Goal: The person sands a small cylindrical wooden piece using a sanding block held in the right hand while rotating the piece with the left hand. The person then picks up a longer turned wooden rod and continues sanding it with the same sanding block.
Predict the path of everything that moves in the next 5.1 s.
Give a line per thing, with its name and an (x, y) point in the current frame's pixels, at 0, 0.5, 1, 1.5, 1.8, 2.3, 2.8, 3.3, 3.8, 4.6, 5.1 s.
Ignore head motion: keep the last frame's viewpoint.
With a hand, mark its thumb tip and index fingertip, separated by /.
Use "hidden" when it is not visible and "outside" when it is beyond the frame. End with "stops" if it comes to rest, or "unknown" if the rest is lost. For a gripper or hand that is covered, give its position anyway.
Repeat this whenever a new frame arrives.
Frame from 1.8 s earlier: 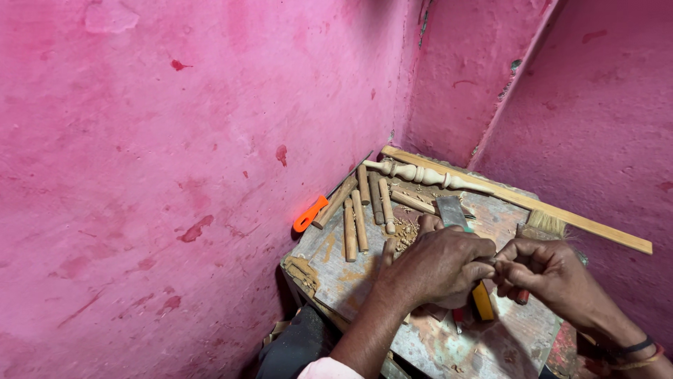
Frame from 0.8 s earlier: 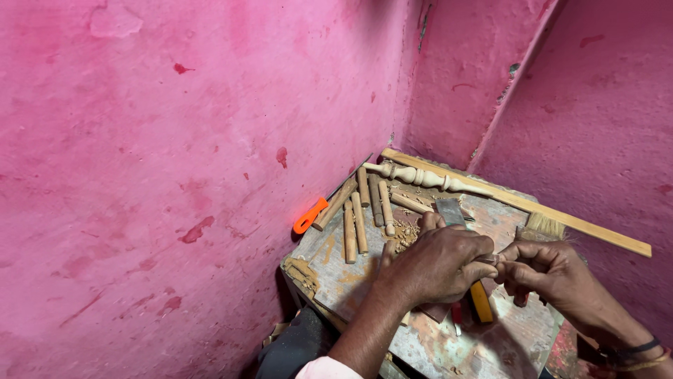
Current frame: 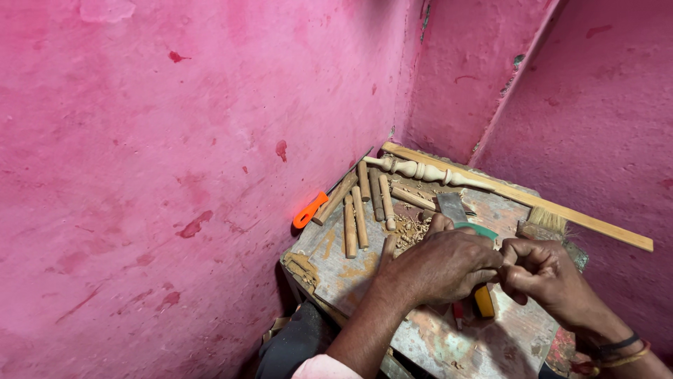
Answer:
green-backed brown sandpaper sheet: (482, 235) (485, 220) (467, 284) (493, 229) (492, 219) (478, 229) (495, 216) (470, 211) (467, 240) (482, 209) (458, 240)
left hand: (494, 281)/(490, 280) (498, 274)/(515, 266) (495, 276)/(491, 257) (495, 277)/(500, 271) (494, 267)/(507, 263) (494, 279)/(498, 261) (488, 272)/(500, 267) (488, 219)/(483, 220) (453, 198)/(436, 216) (487, 234)/(447, 174) (455, 232)/(438, 181)
right hand: (506, 273)/(510, 282) (524, 245)/(516, 256) (509, 259)/(506, 268) (520, 254)/(520, 267) (526, 241)/(518, 248) (510, 264)/(505, 265) (521, 245)/(517, 259) (521, 238)/(510, 244) (531, 224)/(517, 207) (479, 264)/(488, 236) (563, 231)/(550, 230)

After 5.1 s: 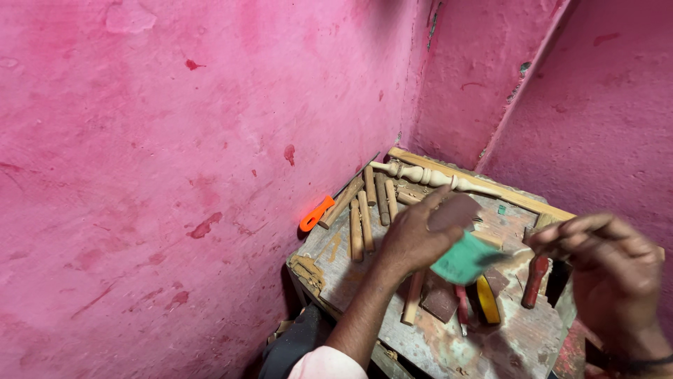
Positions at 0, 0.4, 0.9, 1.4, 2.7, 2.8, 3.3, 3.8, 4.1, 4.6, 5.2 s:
green-backed brown sandpaper sheet: (463, 244) (486, 272) (488, 271) (492, 271) (497, 273) (496, 272) (491, 278) (490, 276) (490, 269) (480, 278) (479, 283)
left hand: (460, 236)/(443, 186) (479, 256)/(479, 236) (485, 232)/(473, 213) (489, 239)/(479, 230) (487, 226)/(482, 226) (489, 233)/(483, 230) (492, 233)/(484, 231) (486, 230)/(482, 234) (482, 223)/(481, 226) (484, 238)/(480, 230) (495, 242)/(487, 238)
right hand: (567, 235)/(555, 234) (525, 251)/(512, 231) (526, 246)/(514, 241) (521, 247)/(513, 230) (517, 241)/(507, 227) (520, 244)/(509, 231) (517, 242)/(504, 231) (511, 244)/(505, 232) (513, 248)/(506, 232) (516, 245)/(504, 245) (514, 245)/(503, 242)

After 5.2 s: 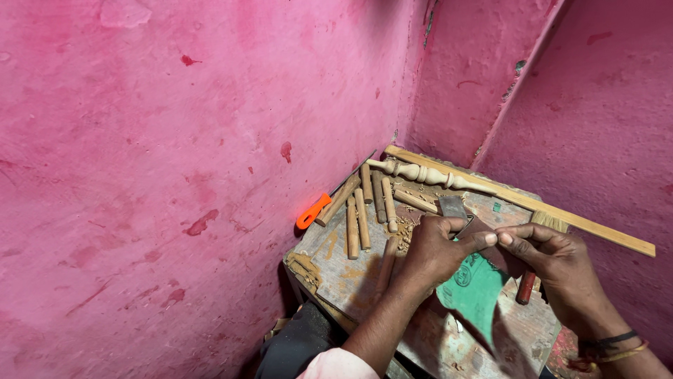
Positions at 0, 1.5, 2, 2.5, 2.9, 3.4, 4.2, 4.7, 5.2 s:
green-backed brown sandpaper sheet: (476, 279) (495, 275) (489, 279) (490, 284) (485, 275) (485, 285) (476, 286) (479, 284) (478, 281)
left hand: (492, 239)/(484, 235) (498, 242)/(489, 236) (496, 245)/(486, 237) (495, 246)/(486, 244) (486, 233)/(479, 232) (494, 238)/(480, 238) (480, 228)/(474, 236) (486, 238)/(480, 238) (484, 230)/(480, 228)
right hand: (511, 242)/(500, 239) (518, 228)/(506, 231) (514, 233)/(506, 239) (512, 234)/(501, 235) (507, 240)/(498, 236) (500, 240)/(493, 244) (500, 245)/(491, 243) (500, 244)/(495, 248) (507, 240)/(499, 242)

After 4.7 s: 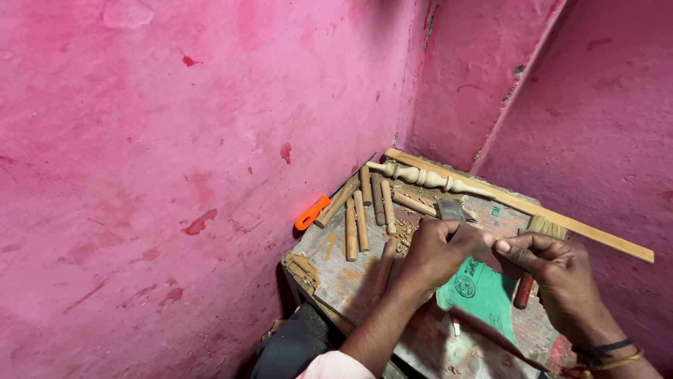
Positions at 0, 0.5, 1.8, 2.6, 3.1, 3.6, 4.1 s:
green-backed brown sandpaper sheet: (481, 287) (481, 284) (488, 287) (490, 281) (491, 274) (493, 251) (492, 264)
left hand: (489, 241)/(482, 241) (487, 233)/(483, 231) (483, 234)/(478, 233) (479, 228)/(474, 229) (483, 234)/(478, 226) (468, 234)/(469, 217) (485, 234)/(478, 233)
right hand: (503, 247)/(498, 252) (510, 243)/(501, 245) (528, 242)/(521, 244) (520, 243)/(507, 242) (515, 241)/(506, 230) (519, 250)/(511, 225) (511, 253)/(504, 233)

